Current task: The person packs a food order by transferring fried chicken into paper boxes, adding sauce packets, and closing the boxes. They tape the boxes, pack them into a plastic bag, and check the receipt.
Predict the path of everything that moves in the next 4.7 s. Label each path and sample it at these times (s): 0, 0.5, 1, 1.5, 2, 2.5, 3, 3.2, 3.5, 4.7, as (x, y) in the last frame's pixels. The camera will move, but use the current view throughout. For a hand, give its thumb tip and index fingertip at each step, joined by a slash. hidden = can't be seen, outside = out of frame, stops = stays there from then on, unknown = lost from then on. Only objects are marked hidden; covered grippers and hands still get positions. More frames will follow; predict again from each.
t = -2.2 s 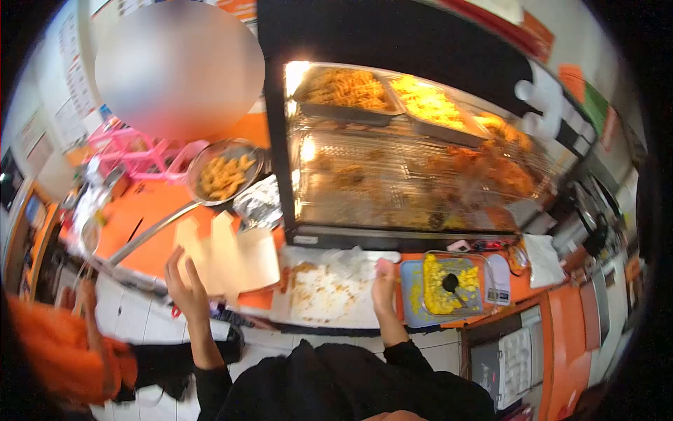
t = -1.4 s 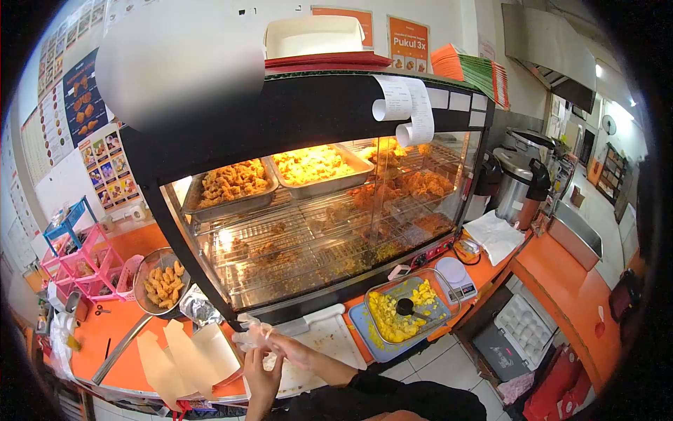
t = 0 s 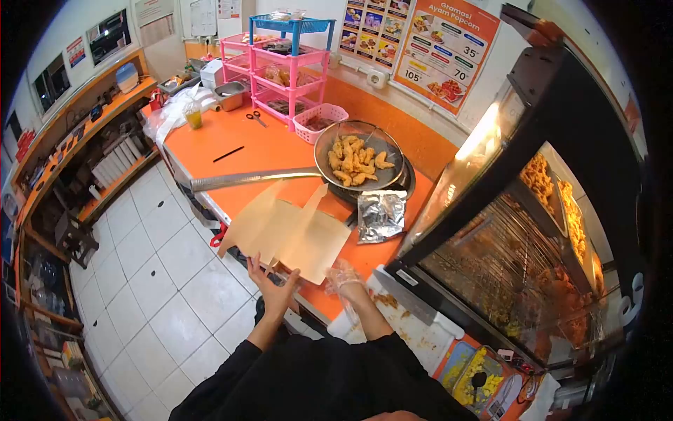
paper takeout box: (261, 228) (249, 194) (261, 202) stops
handful of fried chicken: hidden (339, 161) (340, 168) (316, 236) (306, 227) stops
handful of fried chicken: hidden hidden hidden hidden (339, 149) (344, 163) (321, 249) stops
left hand: (298, 274)/(256, 257) (258, 251)/(239, 222) (271, 253)/(259, 250) (281, 255)/(271, 246) (269, 261)/(253, 244) (269, 261)/(254, 243) (278, 260)/(269, 242) (276, 263)/(265, 242) (267, 266)/(253, 245) (273, 267)/(264, 245)
right hand: (325, 269)/(329, 264) (339, 155)/(354, 154) (335, 162)/(357, 162) (311, 245)/(315, 231) (330, 158)/(336, 141) (342, 166)/(342, 157) (324, 243)/(328, 234) (363, 188)/(369, 184) (370, 172)/(363, 162) (371, 179)/(382, 174)

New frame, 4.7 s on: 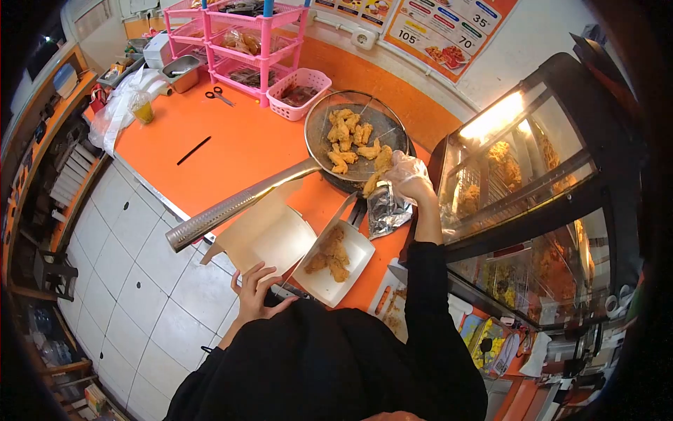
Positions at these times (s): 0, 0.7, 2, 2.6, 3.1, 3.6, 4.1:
paper takeout box: (268, 237) (267, 237) (266, 229) (266, 229) (266, 229) (266, 229) (274, 217)
long-handled metal mesh strainer: (355, 136) (355, 136) (353, 135) (363, 122) (360, 120) (359, 117) (364, 124)
handful of fried chicken: (379, 171) (326, 261) (326, 261) hidden hidden hidden hidden
handful of fried chicken: hidden hidden (352, 161) (338, 249) (333, 245) hidden hidden
left hand: (294, 298)/(278, 279) (296, 298)/(279, 278) (206, 233)/(161, 218) (212, 184)/(193, 170) (217, 232)/(185, 208) (204, 221)/(184, 194) (275, 281)/(236, 241)
right hand: (386, 174)/(396, 165) (366, 238)/(360, 223) (347, 168)/(351, 161) (346, 242)/(355, 237) (336, 243)/(345, 223) (363, 120)/(351, 93) (367, 132)/(365, 109)

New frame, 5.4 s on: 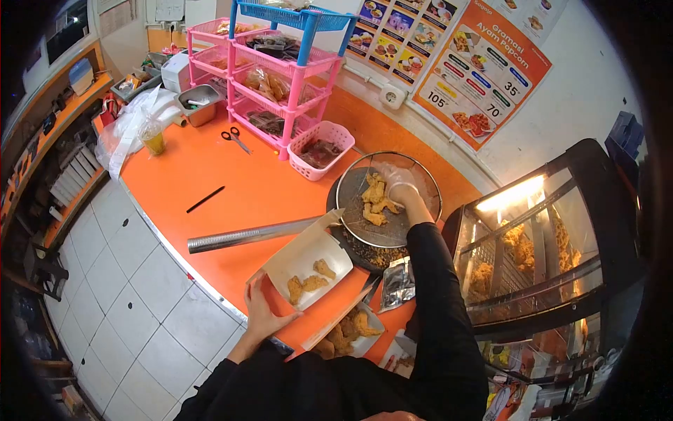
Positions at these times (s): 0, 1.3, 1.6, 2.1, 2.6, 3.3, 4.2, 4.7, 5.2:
paper takeout box: (307, 265) (306, 268) (307, 268) (308, 268) (305, 272) (303, 272) (313, 277) stops
piece of fried chicken: hidden (362, 207) (309, 267) (309, 267) (309, 267) hidden hidden hidden hidden
handful of fried chicken: hidden hidden hidden (373, 206) (378, 205) (311, 269) hidden hidden hidden
right hand: (391, 180)/(378, 165) (366, 216)/(363, 203) (353, 241)/(348, 213) (373, 226)/(372, 192) (380, 214)/(377, 202) (360, 206)/(370, 198) (417, 353)/(419, 319) outside/(418, 410) unknown

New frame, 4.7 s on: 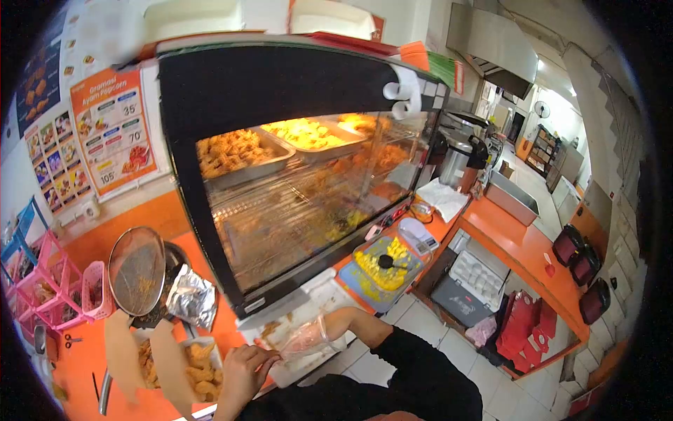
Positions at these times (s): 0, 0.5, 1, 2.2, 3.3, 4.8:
white paper receipt: (408, 97) (422, 99) (329, 221) outside outside outside
left hand: (272, 360)/(272, 356) (279, 329)/(260, 317) (291, 383)/(254, 366) outside outside outside
right hand: (302, 352)/(283, 353) (424, 102)/(428, 94) (352, 233)/(344, 202) (214, 346)/(203, 338) (211, 336)/(201, 343) (202, 365)/(190, 372)

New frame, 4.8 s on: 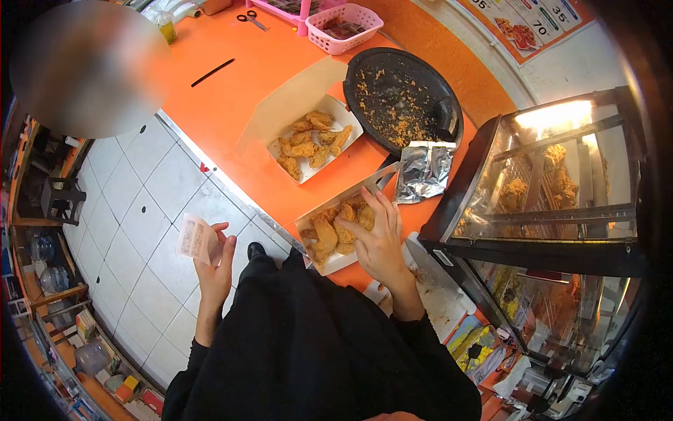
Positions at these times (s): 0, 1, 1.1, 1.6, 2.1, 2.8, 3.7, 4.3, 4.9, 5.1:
paper takeout box: (311, 136) (311, 136) (311, 136) (311, 136) (311, 136) (311, 136) (311, 136) (295, 127) (251, 111) (251, 111)
paper takeout box: (342, 225) (342, 225) (342, 225) (342, 225) (342, 225) (342, 225) (343, 226) (331, 215) (301, 194) (301, 194)
white paper receipt: (200, 240) (200, 247) (200, 247) (203, 243) (204, 242) (202, 243) (221, 207) (243, 135) (163, 101) (143, 108)
left hand: (233, 237)/(227, 226) (236, 245)/(228, 234) (235, 245)/(227, 233) (236, 241)/(230, 229) (237, 239)/(231, 228) (232, 242)/(226, 231) (248, 216)/(240, 199) (251, 152)/(246, 130) (168, 114)/(173, 91) (148, 119)/(151, 93)
right hand: (362, 237)/(344, 222) (357, 251)/(348, 243) (352, 260)/(342, 253) (382, 228)/(368, 217) (368, 243)/(357, 242) (362, 241)/(348, 235) (369, 265)/(387, 210) (318, 251)/(373, 212) (209, 136)/(219, 120) (226, 112)/(237, 100)

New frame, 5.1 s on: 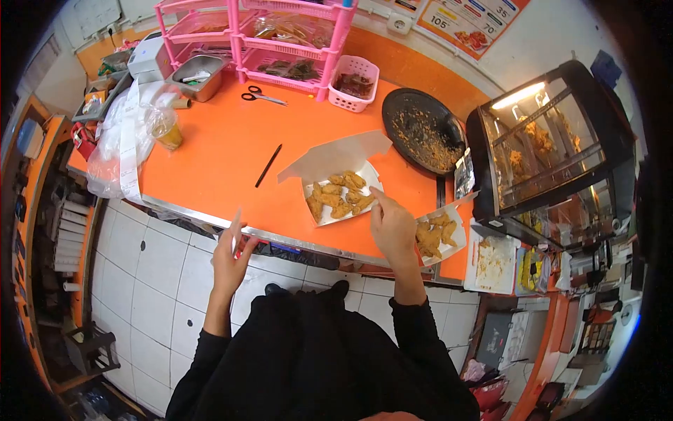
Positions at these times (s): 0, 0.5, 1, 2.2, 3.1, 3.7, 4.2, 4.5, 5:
paper takeout box: (340, 189) (340, 189) (340, 189) (324, 151) stops
paper takeout box: (439, 234) (439, 234) (439, 234) (351, 206) (319, 190) stops
white paper receipt: (237, 232) (214, 247) (221, 246) (285, 140) (205, 124) (220, 105) (212, 109) (213, 101) (211, 110)
dark red sauce packet: hidden hidden hidden hidden hidden (350, 100) (341, 123) (322, 138) (322, 138)
left hand: (253, 241)/(238, 212) (232, 253)/(214, 228) (237, 256)/(224, 230) (290, 149)/(280, 150) (199, 109)/(213, 118) (210, 89)/(228, 99) (191, 92)/(223, 98) (189, 85)/(228, 88) (185, 92)/(220, 98)
right hand: (377, 204)/(374, 191) (367, 176)/(358, 167) (353, 196)/(339, 188) (395, 205)/(389, 206) (364, 72)/(367, 71) (352, 77)/(358, 76) (337, 82)/(340, 80) (354, 71)/(365, 74) (338, 68)/(350, 77)

